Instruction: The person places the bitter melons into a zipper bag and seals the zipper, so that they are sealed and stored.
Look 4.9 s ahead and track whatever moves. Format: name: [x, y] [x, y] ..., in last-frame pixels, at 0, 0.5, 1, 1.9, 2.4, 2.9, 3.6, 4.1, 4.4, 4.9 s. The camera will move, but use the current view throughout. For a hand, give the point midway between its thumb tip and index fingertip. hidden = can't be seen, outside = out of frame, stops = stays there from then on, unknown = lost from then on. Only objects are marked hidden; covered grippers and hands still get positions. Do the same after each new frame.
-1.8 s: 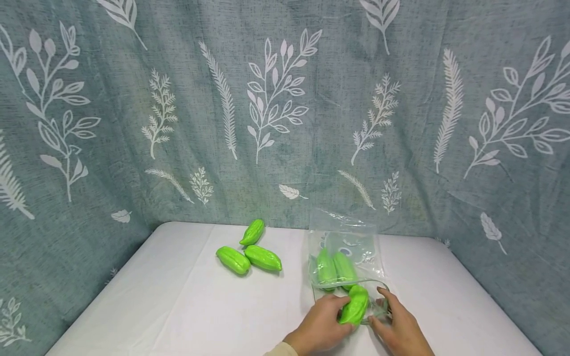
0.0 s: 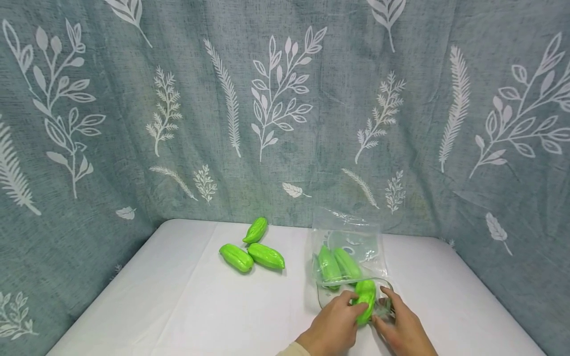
green bitter melon: [364, 301] [365, 298] [364, 293] [364, 289] [364, 287] [360, 281] stops
green bitter melon: [347, 264] [346, 262] [343, 259] [340, 257] [340, 256] [334, 250] [332, 247] stops
left hand: [366, 308] [366, 303] [367, 297] [373, 309] [376, 318] [374, 311] [375, 308] [376, 309] [377, 317] [362, 310]

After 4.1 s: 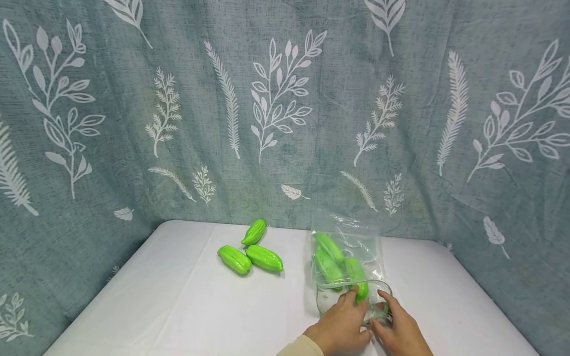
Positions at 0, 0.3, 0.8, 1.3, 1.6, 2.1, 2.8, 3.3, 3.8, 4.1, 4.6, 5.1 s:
left hand: [374, 311] [375, 320] [361, 313] [337, 296] [318, 280] [281, 263] [257, 261] [253, 259] [253, 259] [252, 260] [250, 260] [247, 261]

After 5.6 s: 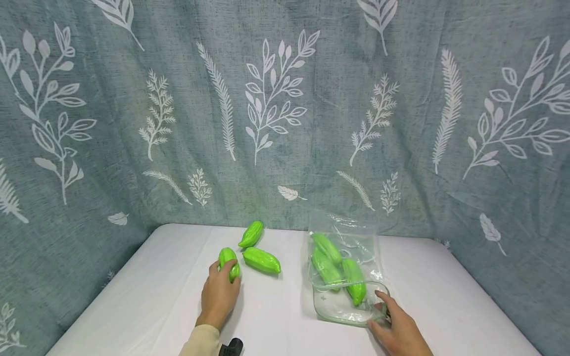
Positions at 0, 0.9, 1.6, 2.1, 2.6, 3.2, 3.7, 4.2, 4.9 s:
green bitter melon: [229, 264] [233, 264] [235, 265] [240, 262] [244, 261] [251, 260] [259, 261] [263, 262] [271, 265]
left hand: [245, 264] [246, 265] [247, 266] [249, 264] [251, 261] [257, 261] [264, 262] [269, 263] [278, 269]

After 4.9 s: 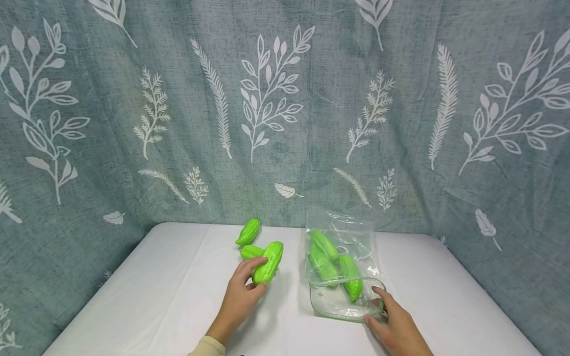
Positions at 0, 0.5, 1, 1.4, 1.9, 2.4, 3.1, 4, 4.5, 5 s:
green bitter melon: [268, 263] [279, 267] [288, 271] [292, 274] [301, 279] [309, 284] [320, 301] [324, 308] [327, 310] [329, 311]
left hand: [275, 266] [284, 270] [292, 272] [296, 275] [304, 282] [309, 288] [318, 305] [326, 311] [330, 314] [336, 316]

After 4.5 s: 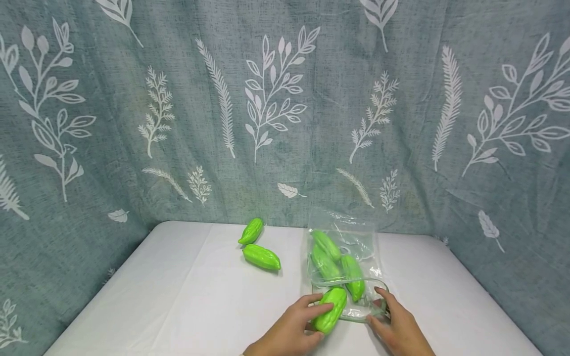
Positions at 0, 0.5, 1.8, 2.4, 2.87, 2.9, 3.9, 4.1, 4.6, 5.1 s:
green bitter melon: [330, 310] [332, 310] [337, 305] [337, 299] [335, 297] [335, 297] [331, 294] [331, 292] [334, 286] [335, 282]
green bitter melon: [326, 266] [326, 266] [325, 264] [322, 257] [321, 255] [321, 255] [321, 253] [321, 252] [323, 250] [325, 248]
left hand: [333, 314] [339, 316] [345, 310] [344, 304] [342, 304] [342, 304] [347, 328] [347, 327] [352, 328] [355, 323]

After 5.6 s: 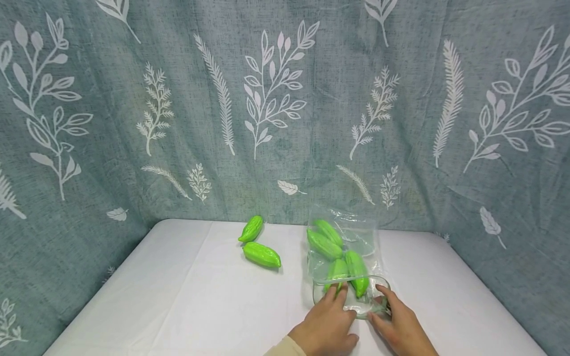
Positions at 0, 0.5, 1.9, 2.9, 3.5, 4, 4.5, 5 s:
left hand: [358, 320] [354, 320] [355, 314] [360, 311] [357, 314] [338, 302] [323, 290] [314, 284]

